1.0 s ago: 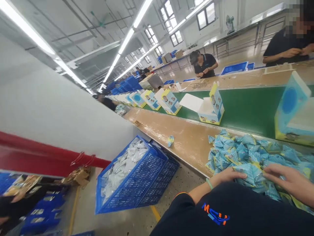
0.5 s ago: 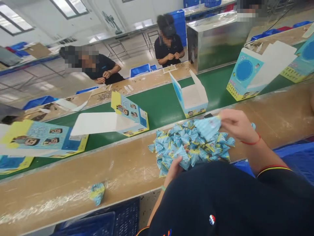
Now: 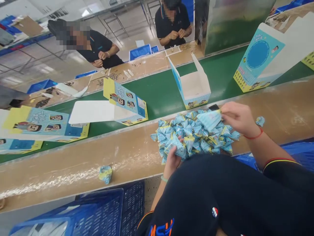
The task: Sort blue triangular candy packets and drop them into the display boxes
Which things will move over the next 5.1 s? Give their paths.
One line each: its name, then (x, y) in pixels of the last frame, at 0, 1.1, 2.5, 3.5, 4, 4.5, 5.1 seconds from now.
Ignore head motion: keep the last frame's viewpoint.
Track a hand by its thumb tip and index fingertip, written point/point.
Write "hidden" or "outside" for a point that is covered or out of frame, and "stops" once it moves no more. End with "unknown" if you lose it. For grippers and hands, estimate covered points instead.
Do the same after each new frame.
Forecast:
blue and yellow display box: (193, 87) (193, 87) (193, 87) (193, 87) (159, 96) (151, 104) (146, 102)
blue triangular candy packet: (210, 119) (217, 107) (201, 116) hidden hidden hidden hidden
blue triangular candy packet: (177, 147) (177, 145) (184, 146) (167, 130) hidden hidden hidden
blue triangular candy packet: hidden hidden hidden (195, 128) (188, 131) (160, 115) (159, 111)
left hand: (176, 146)/(180, 137) (176, 145)/(183, 138) (182, 142)/(186, 137) (164, 130)/(163, 126) (167, 113)/(166, 104) (170, 123)/(169, 117) (162, 122)/(159, 113)
right hand: (220, 113)/(221, 116) (221, 104)/(215, 106) (199, 115)/(204, 115) (196, 130)/(191, 125) (188, 140)/(190, 137) (155, 122)/(155, 120) (170, 124)/(167, 123)

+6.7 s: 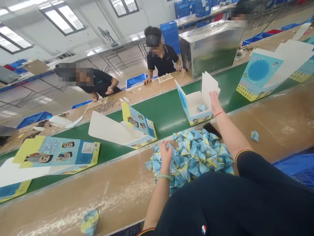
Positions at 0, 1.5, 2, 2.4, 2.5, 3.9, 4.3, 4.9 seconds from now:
left hand: (170, 147)/(169, 142) (182, 148)/(182, 142) (176, 148)/(175, 144) (176, 149)/(175, 144) (178, 148)/(177, 143) unknown
right hand: (208, 94)/(207, 92) (217, 120)/(215, 114) unknown

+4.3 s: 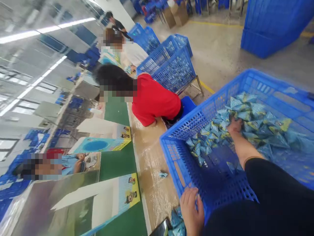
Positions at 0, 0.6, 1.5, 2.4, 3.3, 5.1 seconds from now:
left hand: (196, 198)/(200, 190) (197, 194)/(198, 189) (196, 195)/(197, 190) (198, 193)/(199, 190) (199, 185)/(199, 178) unknown
right hand: (222, 124)/(232, 117) (220, 154)/(220, 148) (229, 139)/(225, 134) (243, 140)/(238, 134) (207, 162)/(203, 156) outside

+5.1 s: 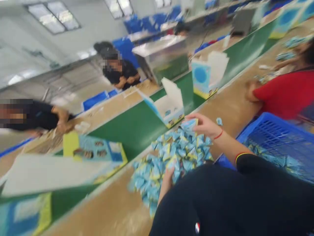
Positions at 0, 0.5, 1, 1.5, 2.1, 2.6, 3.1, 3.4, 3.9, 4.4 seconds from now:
blue and yellow display box: (168, 107) (168, 107) (168, 107) (168, 107) (168, 107) (168, 107) (158, 114) (144, 123) (146, 139) (138, 130)
blue triangular candy packet: (189, 126) (173, 150) (183, 134) (169, 148) (178, 141) hidden hidden hidden hidden hidden
blue triangular candy packet: hidden (168, 170) (172, 176) (168, 174) (150, 168) hidden hidden hidden hidden hidden
right hand: (191, 133)/(185, 121) (175, 154)/(173, 147) (183, 134)/(178, 130) (169, 159)/(166, 151) (179, 144)/(182, 144) (169, 157)/(178, 152) (171, 166)/(175, 159) (176, 165)/(175, 159) (183, 154)/(185, 151) (182, 152)/(183, 149)

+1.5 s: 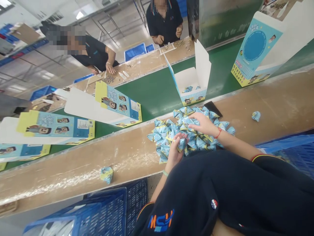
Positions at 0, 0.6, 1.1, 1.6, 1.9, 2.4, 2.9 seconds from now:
blue and yellow display box: (191, 83) (191, 83) (191, 83) (183, 86) (174, 88) (170, 104) (166, 93)
blue triangular candy packet: (190, 121) (204, 119) hidden hidden hidden hidden hidden
blue triangular candy packet: (182, 142) (169, 129) hidden hidden hidden hidden hidden
left hand: (180, 136)/(180, 134) (172, 125)/(172, 123) unknown
right hand: (187, 130)/(186, 122) (206, 122)/(205, 122) (185, 129)/(195, 127) (184, 136)/(189, 132) (189, 137)/(190, 133) (199, 131)/(202, 130) (199, 130)/(200, 128)

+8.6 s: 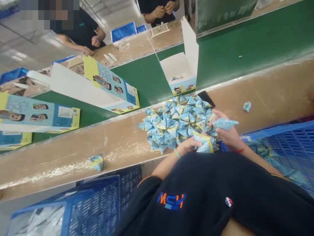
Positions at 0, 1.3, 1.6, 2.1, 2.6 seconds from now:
blue triangular candy packet: (224, 124) (180, 111) (183, 109) hidden hidden
blue triangular candy packet: hidden (174, 148) (175, 147) (177, 143) (173, 140)
right hand: (216, 128)/(211, 116) (175, 116)/(176, 109) (175, 114)/(177, 106) (178, 149)/(183, 145) (180, 143)/(183, 143)

